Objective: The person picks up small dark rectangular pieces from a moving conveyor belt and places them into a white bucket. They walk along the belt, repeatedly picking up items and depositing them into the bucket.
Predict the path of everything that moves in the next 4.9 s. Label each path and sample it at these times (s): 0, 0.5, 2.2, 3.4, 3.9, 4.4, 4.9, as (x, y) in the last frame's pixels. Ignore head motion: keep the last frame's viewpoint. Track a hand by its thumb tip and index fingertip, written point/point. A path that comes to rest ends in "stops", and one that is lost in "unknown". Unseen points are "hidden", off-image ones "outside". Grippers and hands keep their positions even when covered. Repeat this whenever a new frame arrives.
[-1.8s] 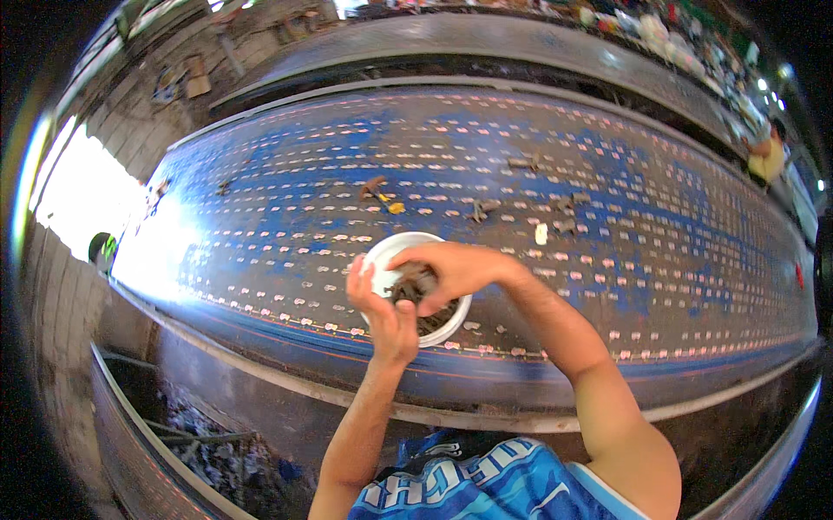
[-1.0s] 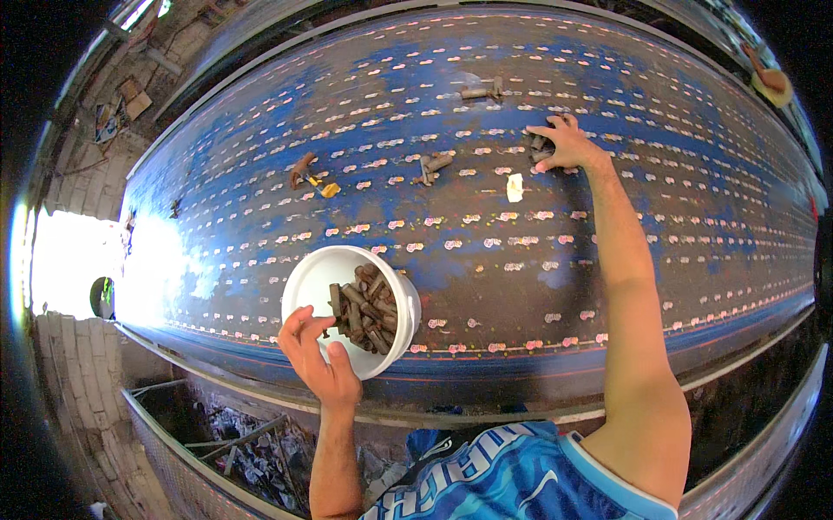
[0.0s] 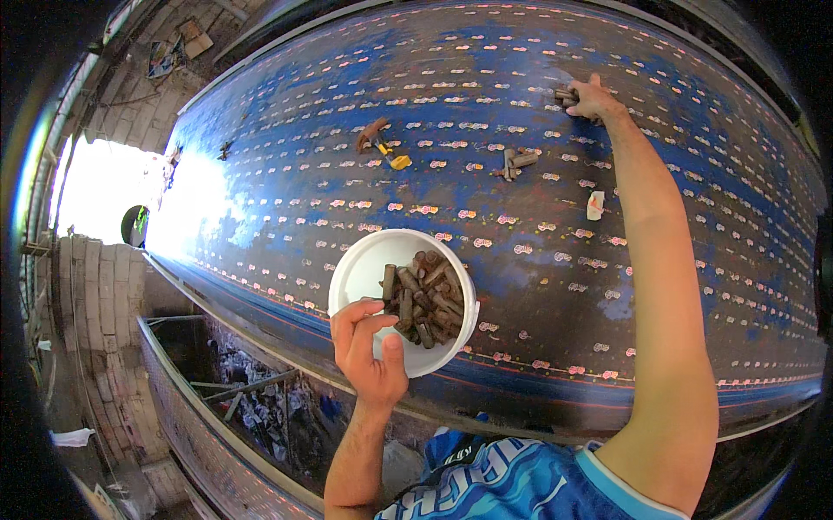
white plastic bucket: (404, 302) (400, 306) (392, 333) (438, 346) (684, 403) (767, 378) (788, 323)
bunch of dark gray pieces: (573, 99) (533, 138) (494, 194) hidden hidden hidden hidden
left hand: (398, 331)/(391, 319) (399, 323)/(396, 315) (362, 350)/(360, 315) (362, 378)/(397, 337) (648, 438)/(653, 384) (754, 391)/(754, 349) (780, 344)/(767, 306)
right hand: (566, 117)/(566, 89) (544, 154)/(532, 129) (477, 214)/(469, 173) (461, 403)/(461, 401) (653, 442)/(663, 436) (747, 409)/(752, 407) (777, 355)/(782, 351)

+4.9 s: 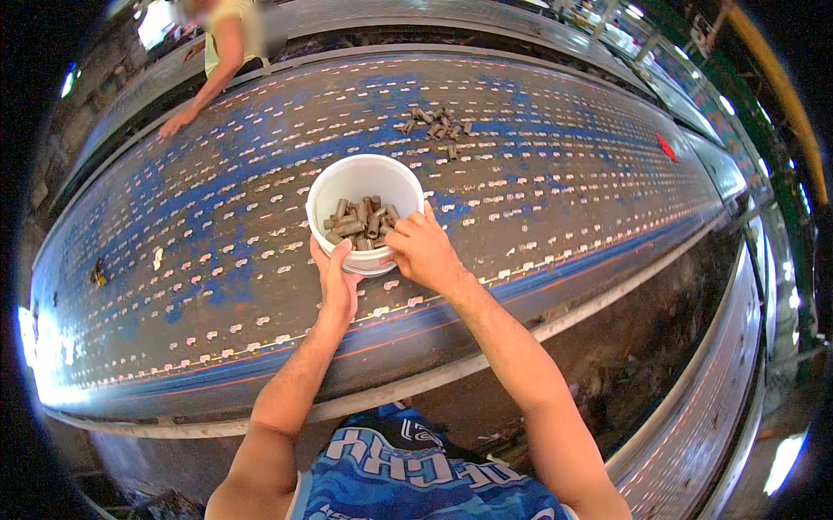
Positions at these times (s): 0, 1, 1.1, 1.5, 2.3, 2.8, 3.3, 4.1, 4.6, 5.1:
white plastic bucket: (367, 213) (366, 190) (363, 194) (367, 191) (375, 191) (368, 198) (373, 192) (367, 186) (368, 185) (368, 193)
large bunch of dark pieces: (436, 125) (436, 125) (427, 128) (441, 155) (472, 185) (390, 146) hidden hidden hidden hidden
small bunch of dark pieces: hidden hidden hidden (417, 119) (417, 119) (417, 119) (417, 119) (417, 119) (405, 134) (409, 152)
left hand: (345, 242)/(321, 225) (365, 199)/(346, 174) (367, 195)/(347, 173) (369, 191)/(346, 176) (383, 174)/(359, 158) (381, 175)/(341, 149) (375, 173)/(342, 148) (366, 189)/(349, 174) (365, 189)/(347, 177) (369, 187)/(348, 181)
right hand: (394, 255)/(390, 245) (421, 130)/(435, 106) (414, 131)/(424, 109) (422, 159)/(414, 141) (447, 172)/(448, 172) (359, 141)/(351, 127) (444, 198)/(453, 185) (420, 161)/(412, 149) (380, 140)/(385, 121) (401, 160)/(394, 143)

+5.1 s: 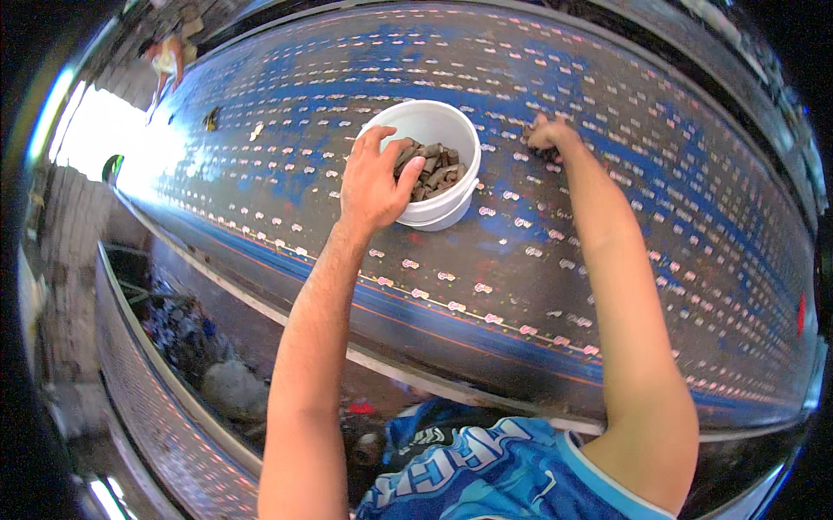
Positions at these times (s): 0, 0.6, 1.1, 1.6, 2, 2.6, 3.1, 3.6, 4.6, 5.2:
white plastic bucket: (422, 165) (433, 168) (420, 169) (420, 167) (428, 159) (435, 160) (391, 177) (210, 150) (128, 169) (126, 160)
small bunch of dark pieces: (541, 140) (512, 94) hidden hidden hidden hidden hidden hidden hidden hidden
dark rectangular piece: hidden (542, 179) (537, 156) (496, 121) hidden hidden hidden hidden hidden hidden
left hand: (421, 160)/(409, 143) (431, 155)/(406, 113) (431, 160)/(400, 120) (431, 159)/(402, 117) (403, 258)/(373, 209) (237, 385)/(237, 382) (219, 315)/(217, 310) (183, 279)/(183, 277) (135, 252)/(135, 252) (123, 218)/(123, 217)
right hand: (534, 144)/(538, 122) (481, 96)/(475, 73) (537, 170)/(535, 152) (489, 124)/(493, 107) (461, 190)/(458, 164) (431, 173)/(441, 158) (386, 179)/(398, 167) (212, 166)/(210, 161) (128, 177)/(126, 174) (126, 166)/(125, 164)

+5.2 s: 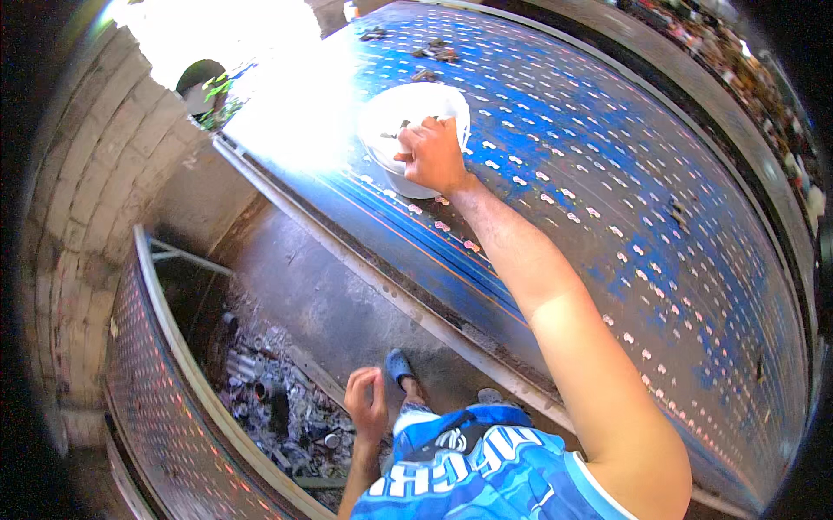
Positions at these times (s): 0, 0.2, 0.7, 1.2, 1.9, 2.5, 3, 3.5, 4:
white plastic bucket: (416, 138) (417, 126) (419, 121) (409, 141) (408, 125) (411, 127) (415, 131) (414, 135) (422, 146)
few dark rectangular pieces: (678, 216) (678, 216) (678, 216) (678, 216) (610, 125) hidden hidden hidden hidden
left hand: (380, 380)/(379, 377) (371, 310)/(371, 307) (387, 112)/(391, 115) (383, 120)/(378, 132) (406, 120)/(400, 128) (386, 190)/(397, 153) (366, 210)/(391, 191) (350, 84)/(354, 75) (391, 45)/(391, 30)
right hand: (400, 159)/(402, 149) (400, 165)/(403, 159) (407, 195)/(402, 162) (662, 221)/(681, 203) (605, 129)/(608, 125) (417, 125)/(422, 129) (430, 129)/(434, 138) (409, 131)/(406, 155) (401, 146)/(394, 171)

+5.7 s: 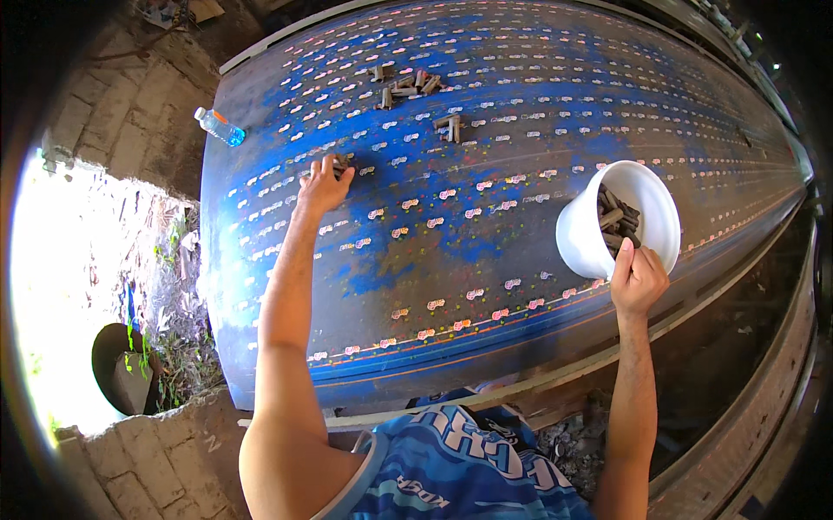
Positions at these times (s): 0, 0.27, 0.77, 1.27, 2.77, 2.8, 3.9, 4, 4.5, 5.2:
white plastic bucket: (620, 222) (624, 226) (636, 224) (649, 226) (623, 224) (623, 225) (637, 227) stops
bunch of dark rectangular pieces: (336, 168) (345, 167) (467, 219) hidden hidden hidden hidden hidden hidden hidden
bunch of dark and reddish pieces: (407, 84) (407, 84) (407, 84) (407, 84) (412, 92) (413, 91) (499, 195) (503, 200) (517, 236) (565, 185)
left hand: (348, 166)/(328, 150) (360, 175)/(334, 149) (467, 236)/(460, 188) (634, 214)/(629, 157) (429, 96)/(419, 80) (431, 100)/(421, 84) (499, 194)/(494, 185) (501, 199)/(502, 188) (522, 227)/(522, 211) (564, 162)/(531, 137)
right hand: (626, 241)/(627, 265) (621, 236)/(624, 261) (599, 263)/(613, 268) (645, 265)/(651, 264) (640, 253)/(648, 271) (639, 254)/(648, 272) (632, 247)/(633, 258) stops

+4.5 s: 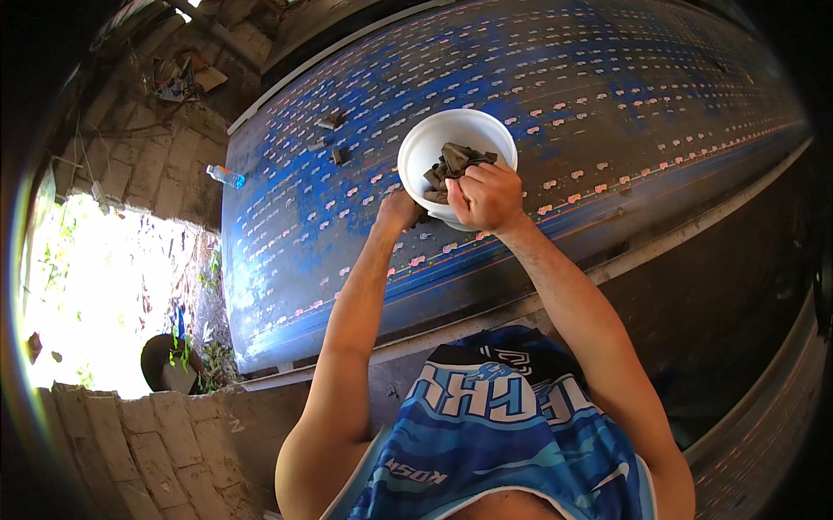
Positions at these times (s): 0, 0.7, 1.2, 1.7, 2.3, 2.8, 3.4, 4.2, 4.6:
bunch of dark and reddish pieces: (415, 214) (339, 159) hidden hidden hidden hidden hidden hidden hidden
small bunch of gray pieces: (332, 122) (332, 122) (332, 122) (326, 132) (335, 138) (346, 162) (360, 168) (462, 155) hidden
left hand: (421, 206)/(424, 194) (343, 143)/(325, 139) (346, 156)/(329, 149) (341, 127)/(333, 115) (355, 134)/(338, 128) (359, 162)/(349, 142) (354, 179)/(366, 163) (461, 156)/(467, 124) (407, 136)/(410, 125)
right hand: (452, 182)/(469, 195) (453, 185)/(468, 195) (461, 187)/(477, 199) (476, 195)/(487, 202) (475, 191)/(489, 199) (478, 192)/(489, 198) (473, 186)/(485, 196) (469, 191)/(480, 200) (447, 200)/(461, 199)

